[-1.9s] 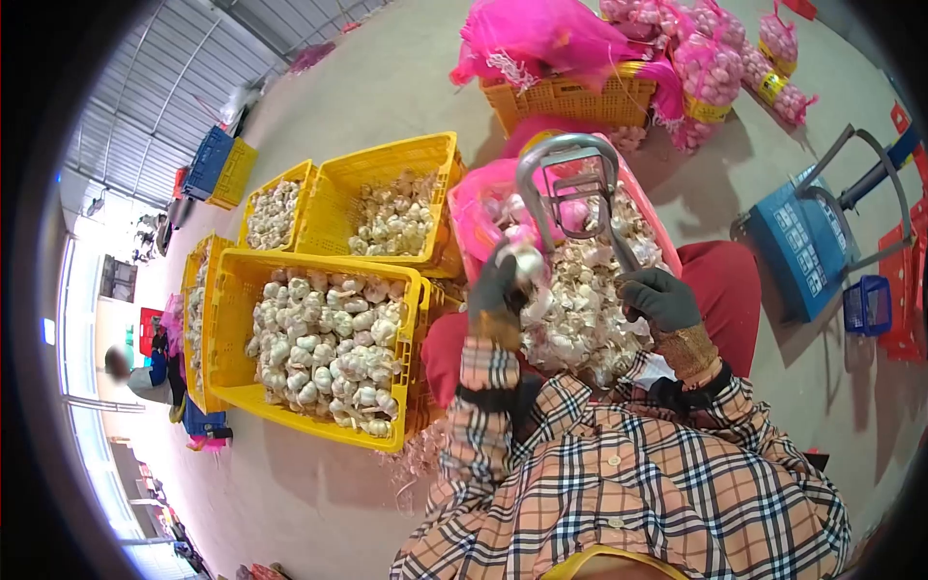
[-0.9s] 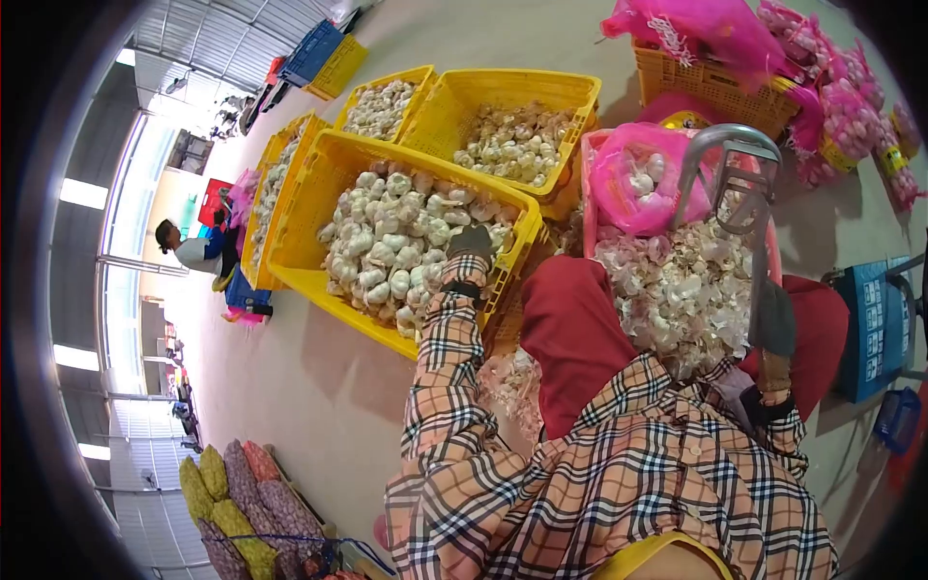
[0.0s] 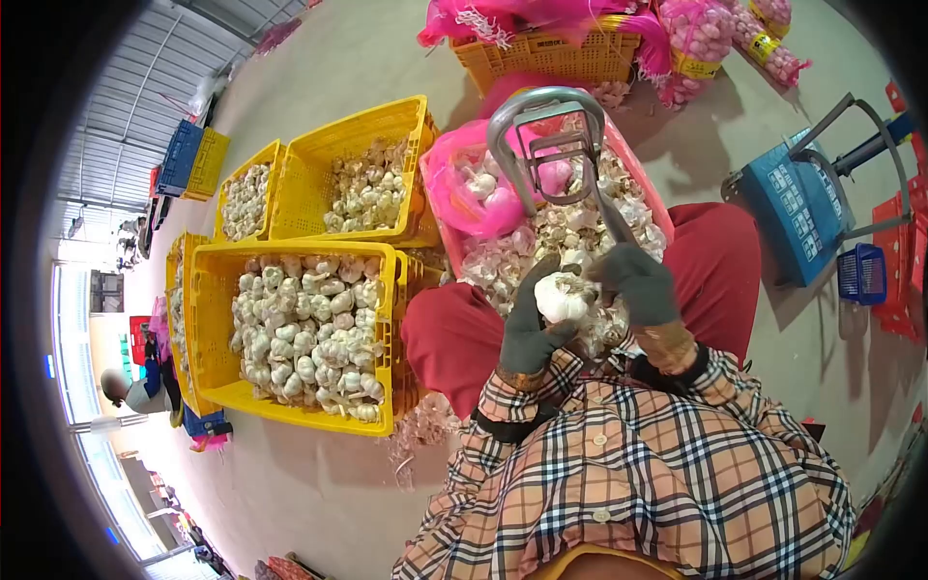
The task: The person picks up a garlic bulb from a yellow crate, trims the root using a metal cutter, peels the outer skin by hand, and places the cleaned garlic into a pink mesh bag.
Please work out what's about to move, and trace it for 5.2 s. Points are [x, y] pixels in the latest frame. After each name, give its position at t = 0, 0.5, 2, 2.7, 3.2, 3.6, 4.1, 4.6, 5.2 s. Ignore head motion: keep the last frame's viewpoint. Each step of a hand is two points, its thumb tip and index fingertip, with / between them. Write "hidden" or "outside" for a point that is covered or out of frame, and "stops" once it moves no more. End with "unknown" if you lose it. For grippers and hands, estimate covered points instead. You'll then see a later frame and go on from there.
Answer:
white garlic bulb: [561, 297] [566, 238] [579, 277] [570, 284] [592, 292] [612, 297] [586, 304] [582, 331] [581, 326]
left hand: [577, 329]/[551, 262] [580, 263]/[541, 212] [586, 307]/[561, 246] [568, 307]/[547, 256] [565, 283]/[563, 268] [521, 276]/[513, 254] [559, 302]/[572, 282] [566, 336]/[572, 298] [558, 304]/[561, 290]
right hand: [608, 267]/[597, 257] [628, 287]/[646, 292] [588, 284]/[589, 252] [614, 271]/[605, 274] [582, 289]/[572, 281] [588, 326]/[605, 257] [592, 320]/[575, 273] [603, 291]/[609, 277] [592, 321]/[580, 299]

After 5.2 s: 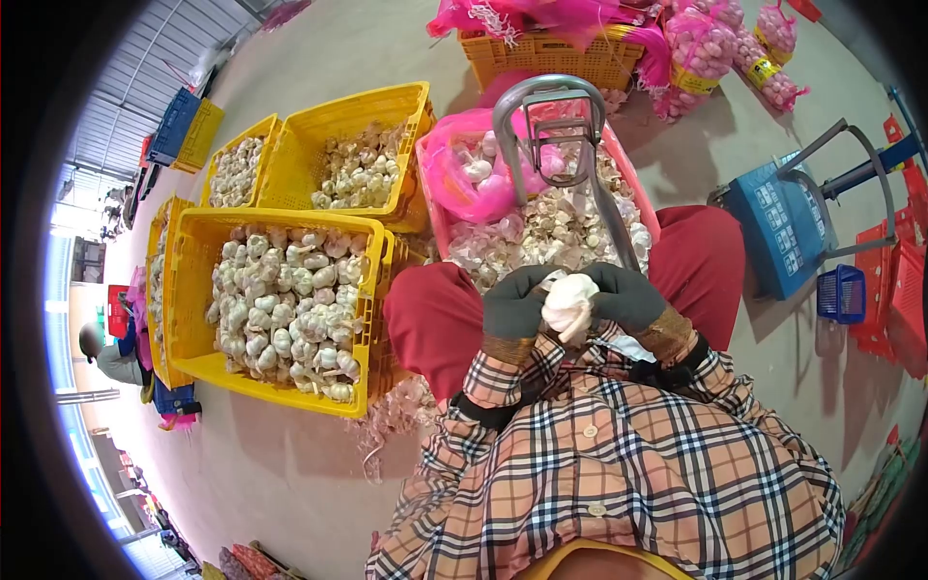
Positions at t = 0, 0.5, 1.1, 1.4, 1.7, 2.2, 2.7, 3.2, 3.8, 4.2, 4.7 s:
white garlic bulb: [570, 304] [552, 278] [543, 276] [540, 277] [476, 153] [471, 135] stops
white garlic bulb: hidden hidden hidden hidden hidden hidden hidden hidden [400, 277] [507, 279] [513, 263]
left hand: [548, 284]/[551, 271] [551, 279]/[552, 265] [557, 299]/[526, 251] [555, 289]/[533, 240] [485, 164]/[466, 135] [331, 221]/[329, 216] [306, 321]/[292, 306] [351, 272]/[342, 261] [368, 269]/[398, 251] [500, 283]/[509, 279] [482, 266]/[511, 253]
right hand: [581, 300]/[569, 280] [576, 290]/[570, 250] [565, 244]/[567, 243] [564, 260]/[567, 253] [553, 270]/[555, 261] [621, 238]/[616, 216] [614, 234]/[621, 206] [608, 237]/[613, 209] [532, 284]/[529, 221] [517, 255]/[512, 252] [557, 264]/[565, 218]

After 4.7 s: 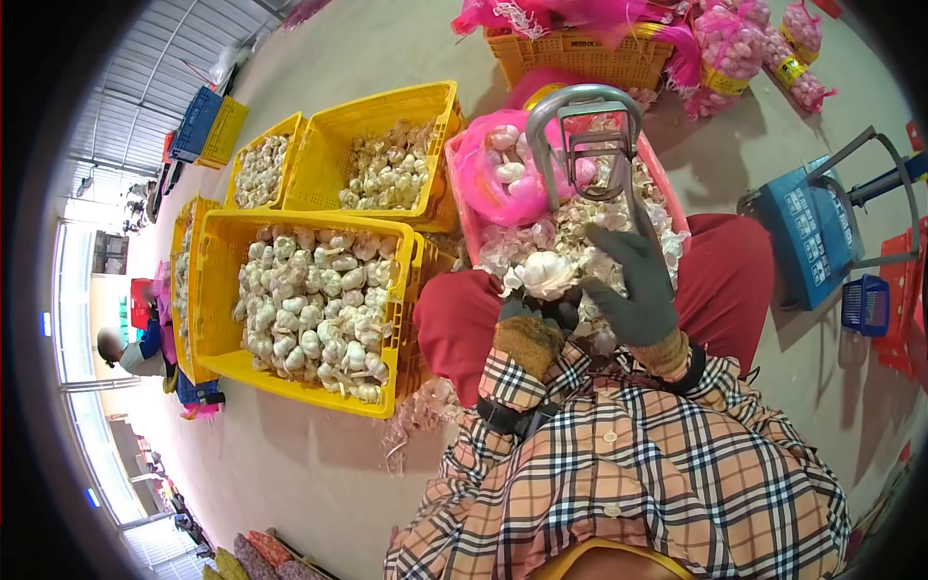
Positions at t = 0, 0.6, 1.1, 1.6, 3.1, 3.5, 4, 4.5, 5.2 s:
white garlic bulb: [545, 274] [579, 232] [584, 220] [582, 216] [481, 234] hidden hidden hidden hidden
left hand: [514, 276]/[544, 264] [555, 236]/[586, 228] [561, 226]/[587, 216] [561, 224]/[584, 215] [477, 271]/[474, 250] [352, 274]/[352, 254] [376, 347]/[360, 319] [431, 325]/[374, 279] [334, 338]/[324, 339]
right hand: [591, 282]/[600, 234] [649, 251]/[645, 274] [652, 258]/[644, 273] [650, 259]/[642, 271] [596, 280]/[582, 269] [675, 237]/[669, 213] [661, 240]/[653, 216] [625, 274]/[617, 245] [642, 257]/[635, 235]

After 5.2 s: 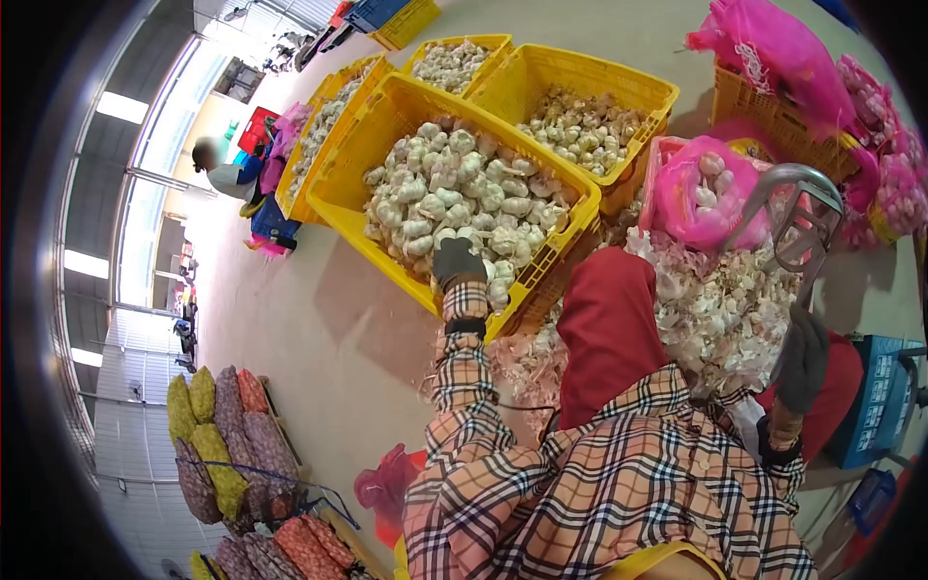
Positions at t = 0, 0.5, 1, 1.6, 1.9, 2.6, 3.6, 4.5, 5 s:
white garlic bulb: hidden hidden hidden hidden [521, 210] [699, 316] [595, 108] hidden hidden
left hand: [478, 248]/[466, 243] [489, 206]/[477, 201] [528, 214]/[518, 201] [565, 212]/[548, 200] [547, 217]/[535, 207] [724, 341]/[715, 288] [566, 157]/[560, 142] [559, 199]/[552, 190] [579, 212]/[577, 186]
right hand: [797, 332]/[801, 311] [781, 333]/[780, 315] [782, 338]/[782, 321] [777, 340]/[779, 321] [778, 340]/[783, 319] [739, 317]/[737, 298] [753, 331]/[759, 305] [759, 354]/[756, 339] [797, 328]/[819, 303]

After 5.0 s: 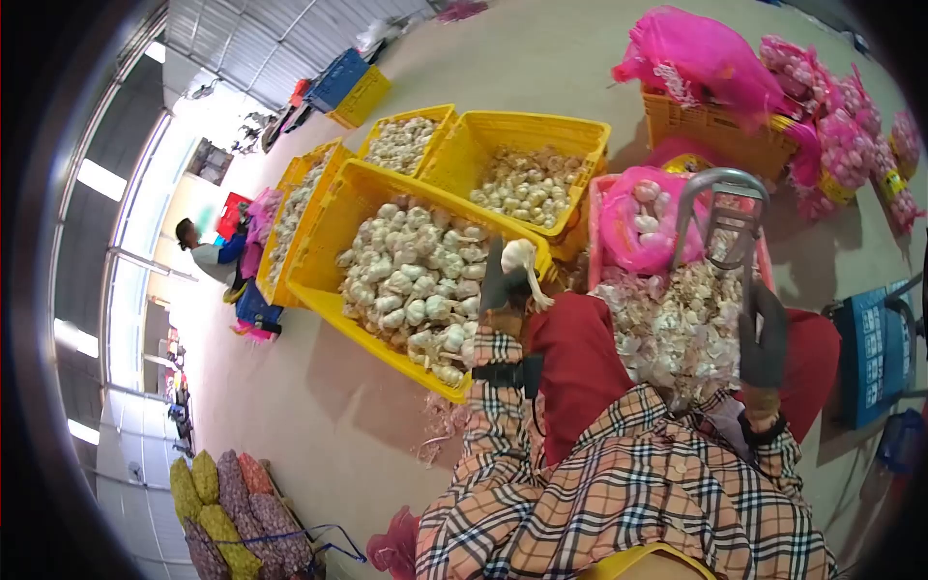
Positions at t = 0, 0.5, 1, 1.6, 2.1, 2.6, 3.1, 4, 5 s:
white garlic bulb: [519, 257] [669, 290] [703, 287] [707, 278] [707, 286] [714, 284] [717, 285] [710, 317] [717, 299]
left hand: [520, 267]/[517, 243] [661, 274]/[668, 268] [687, 269]/[693, 276] [694, 261]/[704, 266] [705, 300]/[702, 267] [721, 303]/[715, 263] [727, 298]/[713, 265] [721, 337]/[706, 287] [695, 285]/[714, 288]
right hand: [747, 317]/[763, 288] [745, 316]/[744, 309] [762, 313]/[754, 329] [738, 313]/[740, 315] [744, 316]/[738, 328] [745, 325]/[744, 338] [751, 323]/[742, 341] [756, 327]/[770, 305] [746, 332]/[747, 333]

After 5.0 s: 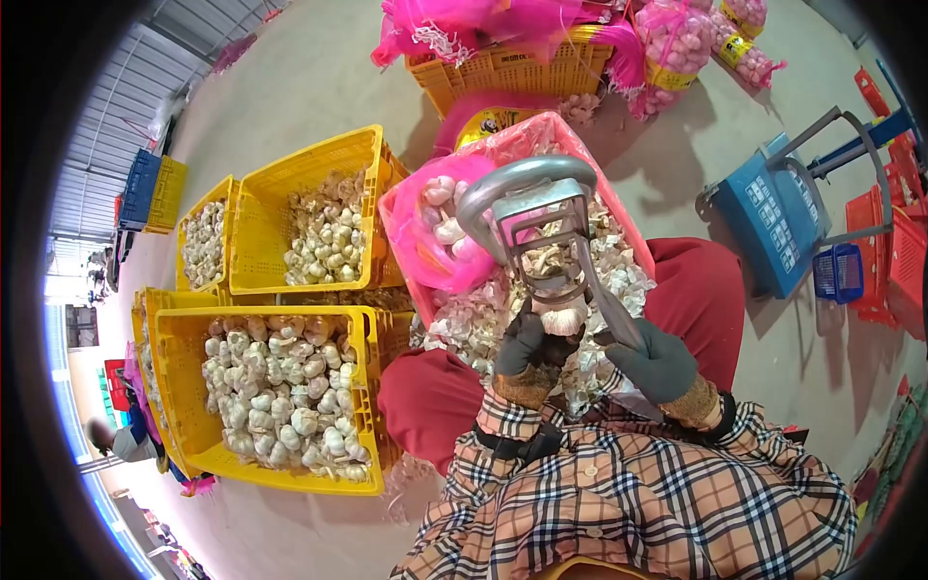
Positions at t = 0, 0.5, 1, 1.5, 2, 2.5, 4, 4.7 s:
white garlic bulb: [560, 313] [556, 299] [569, 370] [551, 377] [547, 375] [561, 371] [431, 209] hidden
left hand: [524, 316]/[553, 295] [514, 302]/[556, 288] [548, 350]/[570, 350] [517, 354]/[549, 362] [518, 347]/[543, 351] [534, 373]/[515, 335] [441, 210]/[429, 193] [259, 320]/[253, 317]
right hand: [611, 352]/[614, 338] [592, 328]/[602, 303] [563, 395]/[564, 358] [581, 355]/[567, 338] [550, 411]/[542, 360] [578, 358]/[552, 350] [556, 376]/[557, 371] [554, 370]/[558, 362]

